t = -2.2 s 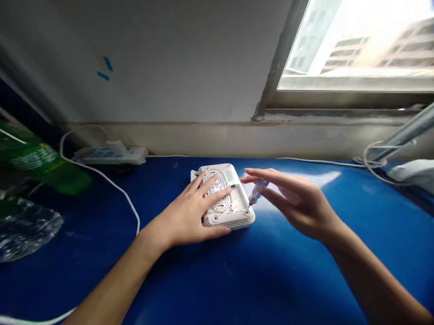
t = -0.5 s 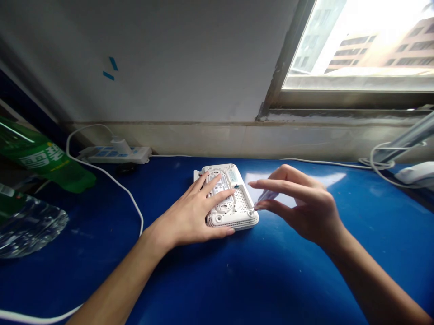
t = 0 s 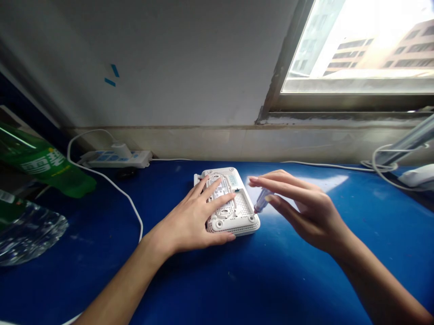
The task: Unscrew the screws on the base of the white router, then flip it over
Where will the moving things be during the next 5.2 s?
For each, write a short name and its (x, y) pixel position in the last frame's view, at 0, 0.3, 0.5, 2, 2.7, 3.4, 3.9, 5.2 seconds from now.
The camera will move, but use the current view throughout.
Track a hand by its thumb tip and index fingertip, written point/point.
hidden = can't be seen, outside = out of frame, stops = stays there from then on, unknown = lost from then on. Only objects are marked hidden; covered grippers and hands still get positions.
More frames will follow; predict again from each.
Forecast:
right hand: (266, 199)/(250, 180) (262, 201)/(253, 189) (269, 191)/(251, 174) (259, 207)/(249, 190) (267, 200)/(247, 179) (263, 201)/(252, 190) (259, 207)/(250, 191) (257, 212)/(240, 193)

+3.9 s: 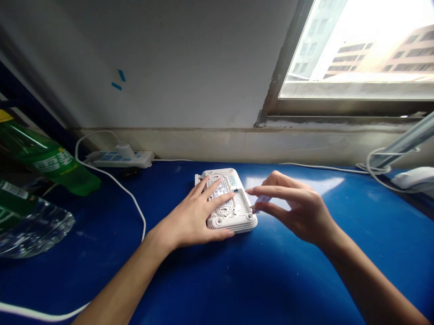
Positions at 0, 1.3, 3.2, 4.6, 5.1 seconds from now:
right hand: (256, 205)/(248, 190) (254, 210)/(238, 192) (266, 210)/(272, 221) (263, 211)/(257, 218) (246, 207)/(239, 203)

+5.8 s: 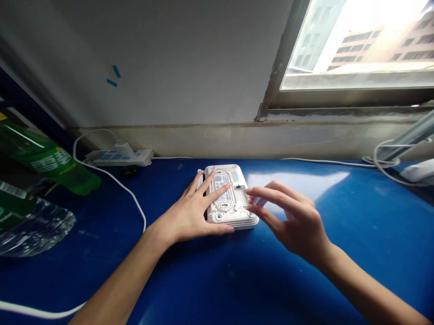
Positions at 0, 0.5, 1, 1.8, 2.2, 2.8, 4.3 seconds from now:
right hand: (252, 205)/(245, 192) (259, 207)/(250, 190) (262, 205)/(252, 181) (262, 205)/(254, 184) (257, 205)/(255, 188) (260, 208)/(250, 191) (253, 207)/(252, 184)

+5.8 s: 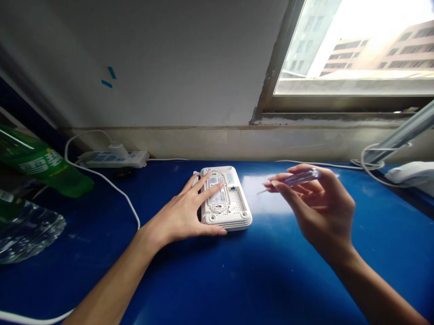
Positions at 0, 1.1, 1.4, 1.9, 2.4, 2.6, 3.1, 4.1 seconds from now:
white router: (223, 198) (224, 198) (222, 197) (223, 193) (208, 183) (210, 187) (215, 186) (225, 187)
clear-handled screwdriver: (290, 181) (280, 193) (273, 192) (278, 195) stops
left hand: (226, 235)/(221, 184) (204, 228)/(232, 199) (236, 230)/(232, 190) (237, 220)/(230, 172) (204, 159)/(209, 151) (195, 161)/(216, 159) (214, 180)/(209, 162) (211, 193)/(207, 173)
right hand: (275, 187)/(285, 174) (269, 194)/(258, 190) (266, 195)/(257, 192) (271, 189)/(263, 183) (239, 228)/(227, 194) (239, 229)/(228, 196) (256, 190)/(240, 179) (246, 210)/(246, 181)

